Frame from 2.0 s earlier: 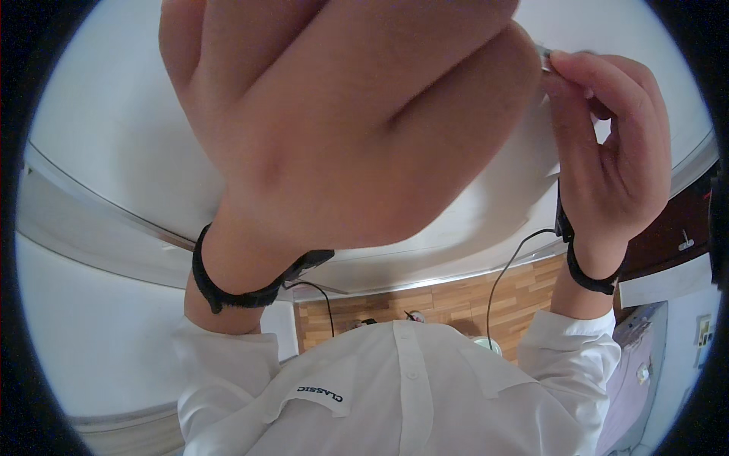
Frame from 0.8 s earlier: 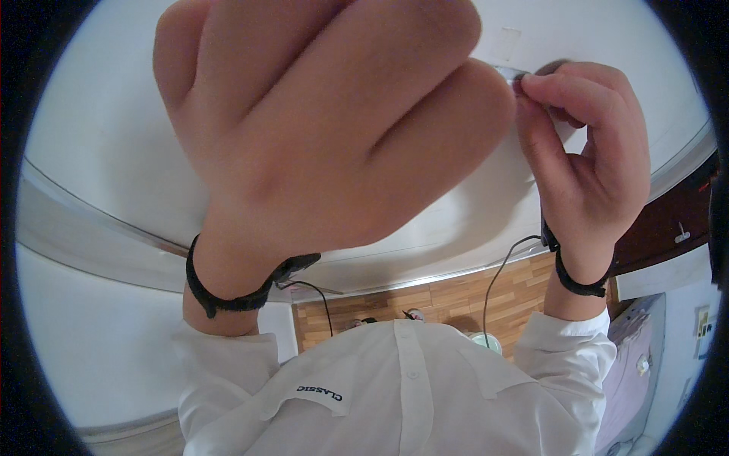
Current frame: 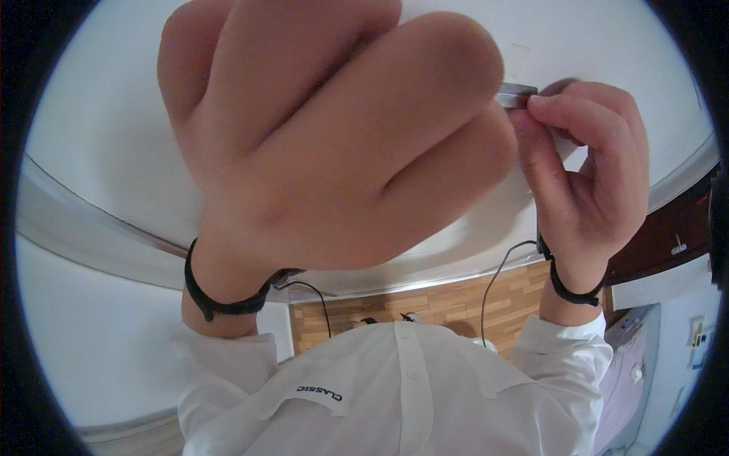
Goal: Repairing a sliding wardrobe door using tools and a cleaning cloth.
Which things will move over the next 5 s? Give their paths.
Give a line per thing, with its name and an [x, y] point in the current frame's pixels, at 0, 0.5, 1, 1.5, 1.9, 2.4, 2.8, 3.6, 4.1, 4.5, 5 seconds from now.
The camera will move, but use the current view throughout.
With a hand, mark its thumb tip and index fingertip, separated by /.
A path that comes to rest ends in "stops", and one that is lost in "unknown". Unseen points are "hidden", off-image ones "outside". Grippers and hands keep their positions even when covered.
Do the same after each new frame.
utility knife with silver blade: [513, 95] [530, 85] [527, 94] [538, 89] [552, 82] [524, 107] [526, 106] [559, 75] [524, 108] [530, 109] [535, 108]
small dark door roller part: [523, 103] [539, 95] [535, 99] [541, 98] [558, 89] [536, 109] [537, 109] [557, 86] [530, 112] [536, 111] [540, 112]
left hand: [410, 97]/[480, 99] [430, 92]/[505, 88] [436, 100]/[503, 96] [445, 102]/[513, 90] [463, 103]/[528, 90] [453, 121]/[506, 115] [462, 132]/[505, 111] [476, 107]/[530, 81] [466, 128]/[508, 109] [465, 134]/[504, 110] [468, 122]/[507, 108]
right hand: [528, 122]/[542, 106] [540, 113]/[556, 98] [535, 117]/[551, 99] [544, 113]/[558, 98] [561, 105]/[577, 89] [544, 126]/[553, 109] [543, 122]/[554, 109] [564, 101]/[577, 85] [534, 126]/[545, 112] [538, 125]/[549, 111] [543, 125]/[553, 111]

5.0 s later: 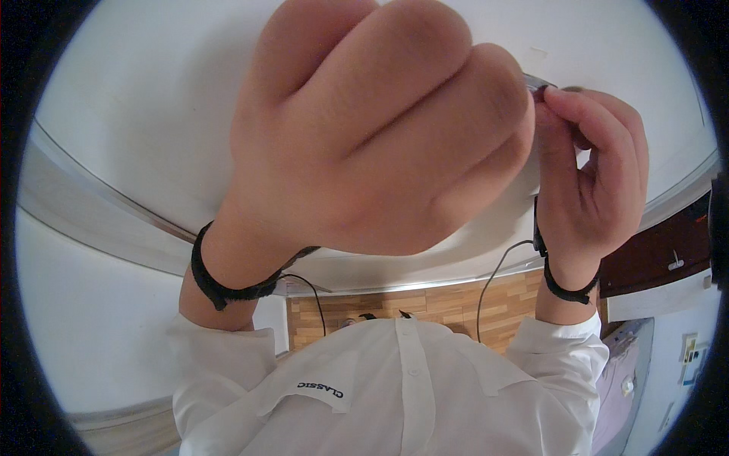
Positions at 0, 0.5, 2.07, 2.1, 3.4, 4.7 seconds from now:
utility knife with silver blade: [533, 82] [545, 72] [535, 78] [534, 79] [552, 72] [533, 85]
small dark door roller part: [540, 93] [549, 87] [540, 93] [540, 94] [554, 89] [538, 100]
left hand: [453, 99]/[497, 80] [457, 98]/[512, 70] [461, 109]/[518, 85] [461, 110]/[516, 86] [471, 117]/[530, 81] [431, 93]/[481, 78]
right hand: [544, 110]/[555, 92] [551, 104]/[563, 87] [544, 105]/[558, 92] [544, 105]/[557, 93] [562, 106]/[571, 91] [541, 112]/[555, 99]

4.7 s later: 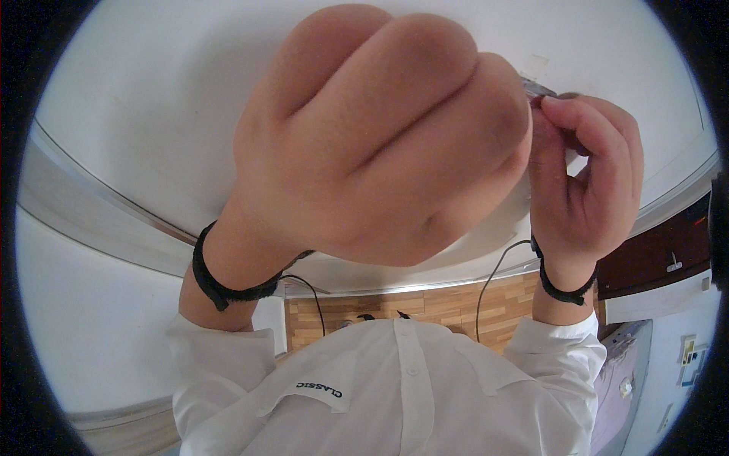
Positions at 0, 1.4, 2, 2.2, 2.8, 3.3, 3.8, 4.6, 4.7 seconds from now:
utility knife with silver blade: [533, 88] [544, 82] [556, 98] [545, 92] [546, 75] [540, 72] [557, 72] [553, 57] [557, 64]
small dark door roller part: [538, 103] [547, 98] [546, 95] [545, 94] [544, 91] [543, 86] [557, 87] [558, 75] [555, 81]
left hand: [431, 95]/[482, 81] [450, 116]/[509, 81] [448, 139]/[510, 102] [441, 120]/[504, 89] [449, 114]/[504, 74] [456, 109]/[510, 74] [464, 110]/[524, 77] [463, 91]/[521, 61] [470, 96]/[529, 68]
right hand: [541, 115]/[555, 103] [551, 109]/[560, 97] [555, 122]/[561, 106] [551, 116]/[557, 98] [549, 109]/[563, 90] [544, 105]/[557, 85] [561, 105]/[574, 88] [560, 95]/[568, 77] [561, 97]/[572, 82]

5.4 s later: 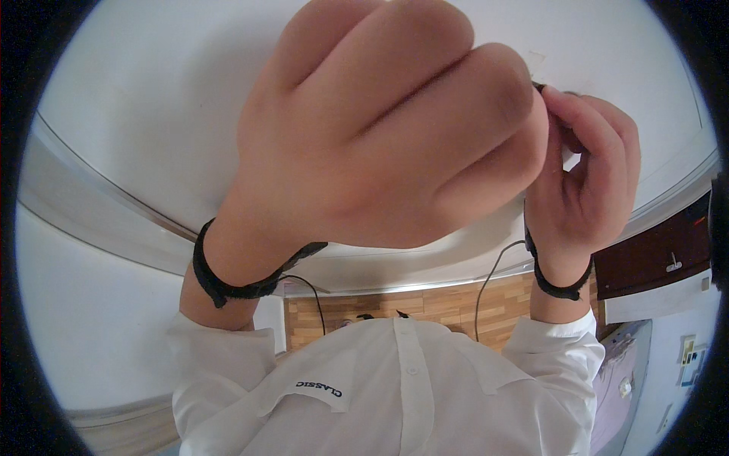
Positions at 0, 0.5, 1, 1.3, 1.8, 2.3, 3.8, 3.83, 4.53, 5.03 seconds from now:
utility knife with silver blade: [536, 85] [520, 78] [526, 78] [540, 79] [537, 85] [530, 84] [552, 90] [552, 89] [562, 76] hidden
small dark door roller part: [541, 90] [530, 88] [535, 86] [548, 87] [542, 96] [535, 96] [554, 95] [554, 94] [564, 83] [558, 85]
left hand: [466, 109]/[518, 92] [453, 80]/[495, 70] [455, 77]/[490, 69] [472, 76]/[510, 70] [466, 86]/[504, 77] [453, 86]/[497, 82] [461, 89]/[528, 87] [459, 87]/[527, 86] [457, 68]/[528, 70] [455, 68]/[519, 68]
right hand: [540, 112]/[551, 89] [530, 106]/[541, 84] [535, 104]/[546, 84] [551, 106]/[560, 85] [544, 112]/[552, 96] [537, 113]/[549, 97] [558, 114]/[568, 98] [558, 114]/[567, 97] [563, 105]/[572, 89] [553, 106]/[569, 82]

